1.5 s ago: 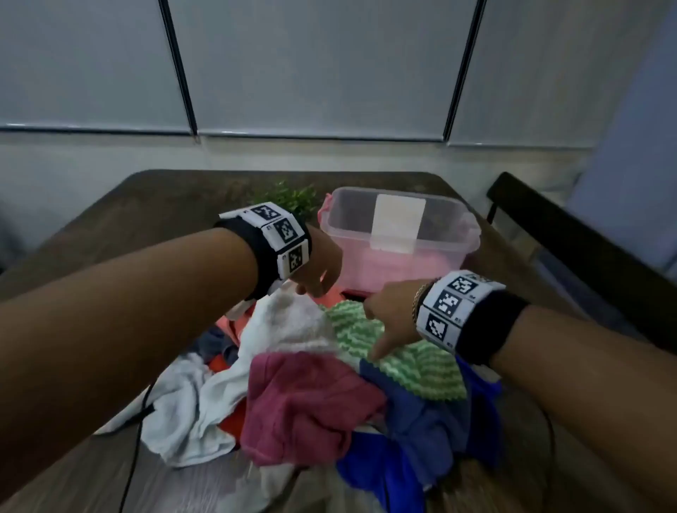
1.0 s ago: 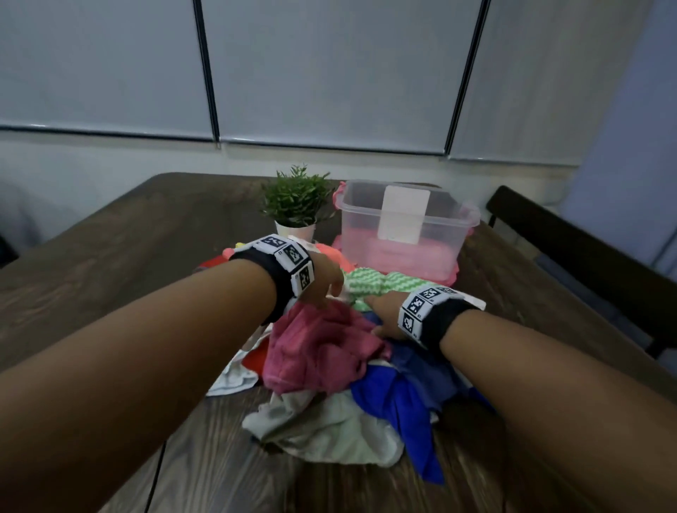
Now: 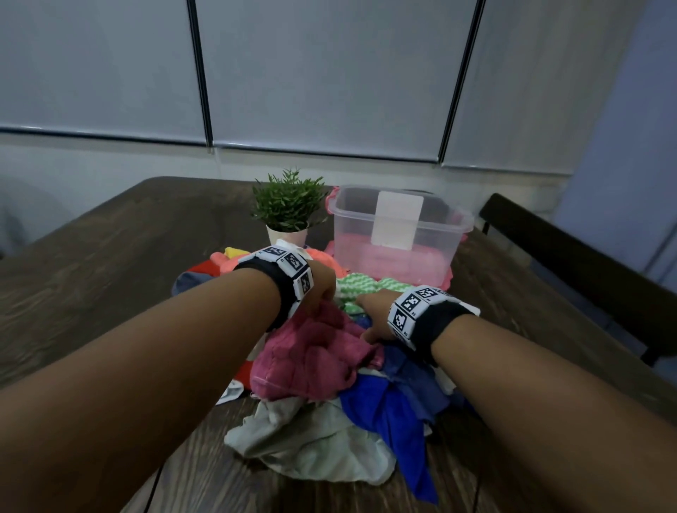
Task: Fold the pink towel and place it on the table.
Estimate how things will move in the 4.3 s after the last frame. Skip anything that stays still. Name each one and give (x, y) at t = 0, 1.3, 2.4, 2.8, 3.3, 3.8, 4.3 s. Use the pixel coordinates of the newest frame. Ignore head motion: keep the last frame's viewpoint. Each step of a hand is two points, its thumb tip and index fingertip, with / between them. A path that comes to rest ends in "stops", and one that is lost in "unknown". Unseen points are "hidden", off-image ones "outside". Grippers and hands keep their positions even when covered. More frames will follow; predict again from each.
pink towel: (314, 355) (317, 265) (397, 164) (384, 279) (371, 298) (372, 306) (364, 313)
left hand: (314, 312)/(312, 307) (342, 179)/(356, 182) (321, 61)/(337, 55) (336, 242)/(342, 241) (332, 271)/(332, 271) (322, 283)/(322, 285) (303, 301)/(311, 303)
right hand: (363, 338)/(366, 314) (342, 226)/(349, 216) (481, 59)/(489, 68) (431, 276)/(419, 244) (415, 307)/(413, 275) (426, 310)/(414, 280) (443, 321)/(425, 299)

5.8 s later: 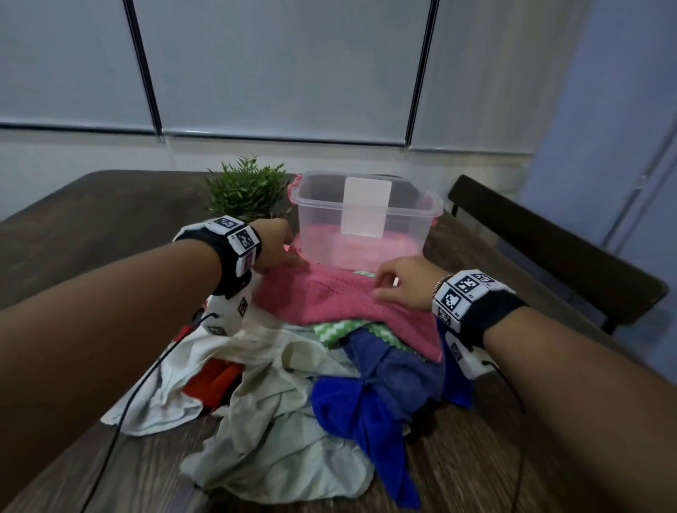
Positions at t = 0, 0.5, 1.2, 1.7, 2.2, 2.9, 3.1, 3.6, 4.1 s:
pink towel: (344, 299) (356, 297) (413, 298) (400, 267) (382, 266) (385, 250) (350, 255) (347, 243) (350, 245)
pile of assorted cloths: (286, 365) (286, 365) (270, 384) (279, 345) (298, 327) (224, 323) stops
left hand: (309, 266)/(283, 253) (309, 242)/(324, 216) (330, 409)/(368, 338) (330, 336)/(360, 298) (335, 308)/(332, 307) (320, 157)/(319, 169) (312, 158)/(309, 169) (312, 136)/(319, 135) (311, 155)/(312, 136)
right hand: (373, 297)/(376, 290) (367, 297)/(368, 269) (386, 216)/(403, 219) (380, 202)/(394, 210) (369, 192)/(373, 210) (400, 153)/(403, 169) (382, 164)/(391, 166) (375, 182)/(398, 184) (395, 165)/(395, 149)

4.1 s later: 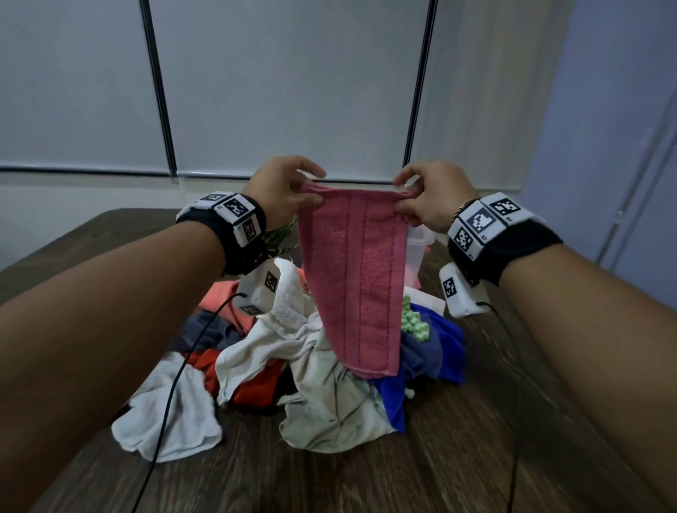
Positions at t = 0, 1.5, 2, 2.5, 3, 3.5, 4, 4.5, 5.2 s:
pink towel: (357, 277) (346, 357) (341, 374) (343, 368) (346, 400) (348, 392) (346, 399) (367, 408) (461, 444)
left hand: (322, 201)/(323, 185) (323, 318)/(317, 312) (336, 350)/(331, 344) (335, 390)/(327, 375) (336, 362)/(337, 359) (331, 372)/(331, 350) (334, 371)/(333, 352) (352, 355)/(358, 346) (431, 408)/(432, 400)
right hand: (395, 208)/(394, 195) (386, 318)/(384, 296) (355, 394)/(366, 373) (363, 379)/(373, 377) (382, 365)/(370, 356) (369, 365)/(371, 357) (364, 374)/(349, 346) (382, 351)/(369, 347) (426, 408)/(443, 404)

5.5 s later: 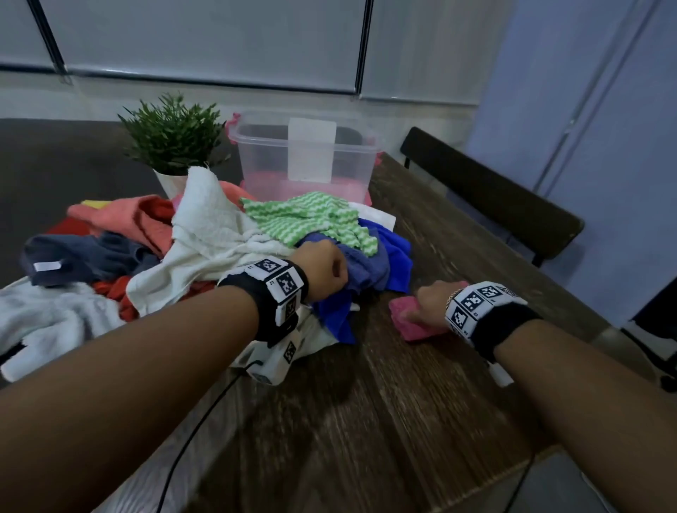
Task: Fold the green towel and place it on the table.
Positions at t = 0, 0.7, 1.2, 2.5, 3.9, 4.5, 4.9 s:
pink towel: (413, 319) (393, 333) stops
green and white zigzag towel: (312, 220) (323, 213) (294, 210) (300, 190) (283, 245) (288, 268) (287, 273)
left hand: (340, 274)/(336, 285) (289, 202)/(291, 200) (282, 186)/(293, 168) (270, 133)/(261, 122) (218, 178)/(224, 175) (226, 276)/(230, 264) (225, 292)/(238, 285)
right hand: (398, 315)/(422, 307) (349, 247)/(346, 239) (341, 188)/(336, 182) (341, 131)/(324, 135) (346, 174)/(345, 175) (348, 267)/(343, 266) (347, 278)/(343, 277)

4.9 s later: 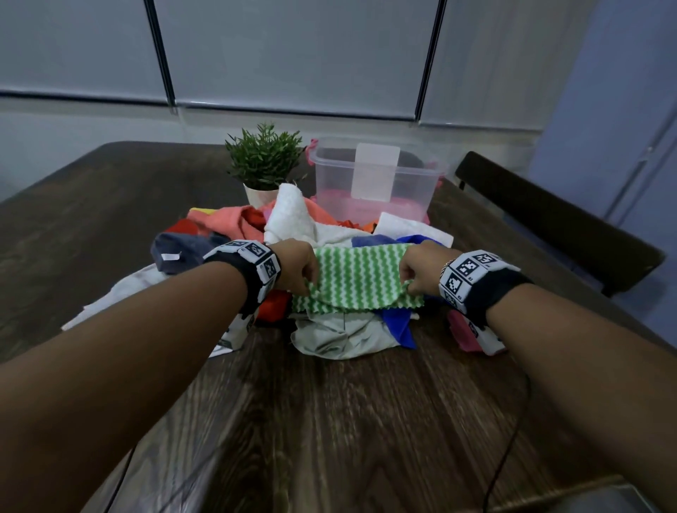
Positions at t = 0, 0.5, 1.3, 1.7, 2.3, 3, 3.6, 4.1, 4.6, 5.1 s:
green and white zigzag towel: (358, 278) (356, 276) (357, 311) (357, 301) (360, 298) (361, 224) (363, 234) (354, 359) (365, 339) (362, 329)
left hand: (304, 290)/(314, 285) (325, 261)/(318, 241) (323, 270)/(323, 263) (331, 257)/(334, 221) (379, 314)/(366, 281) (368, 180)/(359, 173) (362, 206)/(356, 200) (345, 344)/(341, 337) (356, 313)/(351, 302) (365, 297)/(370, 289)
right hand: (411, 287)/(407, 286) (394, 267)/(399, 264) (378, 311)/(386, 295) (387, 316)/(391, 297) (393, 299)/(369, 284) (384, 177)/(385, 163) (401, 203)/(400, 199) (378, 338)/(376, 336) (386, 317)/(390, 308) (356, 318)/(362, 286)

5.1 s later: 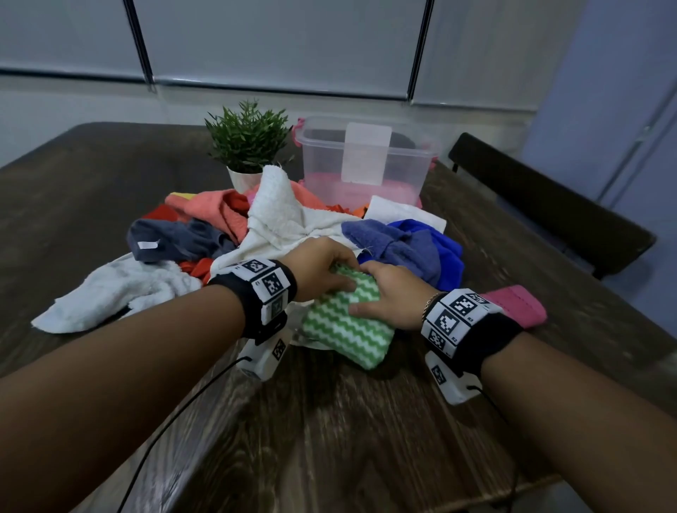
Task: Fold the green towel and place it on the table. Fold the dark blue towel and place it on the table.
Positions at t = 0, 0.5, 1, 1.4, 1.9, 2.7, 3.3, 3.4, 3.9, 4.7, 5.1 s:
green and white zigzag towel: (349, 320) (389, 273) (436, 334) (428, 345) (447, 330) stops
dark blue towel: (394, 246) (394, 246) (394, 246) (394, 246) (394, 246) (394, 246) (375, 221) (369, 217) (341, 196) (356, 186) (331, 203)
pile of assorted cloths: (264, 243) (264, 243) (264, 243) (278, 248) (282, 238) (277, 242) stops
left hand: (354, 285)/(359, 276) (360, 267)/(361, 263) (409, 310)/(398, 307) (371, 319)/(393, 293) (370, 297)/(387, 281) (373, 237)/(375, 232) (355, 138)/(373, 131) (358, 155)/(366, 122) (315, 115)/(307, 114) (266, 61)/(268, 72) (264, 63)/(269, 72)
right hand: (344, 307)/(351, 273) (387, 255)/(391, 244) (424, 313)/(445, 290) (422, 335)/(442, 299) (442, 323)/(465, 288) (412, 258)/(411, 254) (395, 153)/(386, 150) (402, 134)/(383, 131) (400, 111)/(386, 112) (441, 86)/(417, 92) (433, 92)/(417, 90)

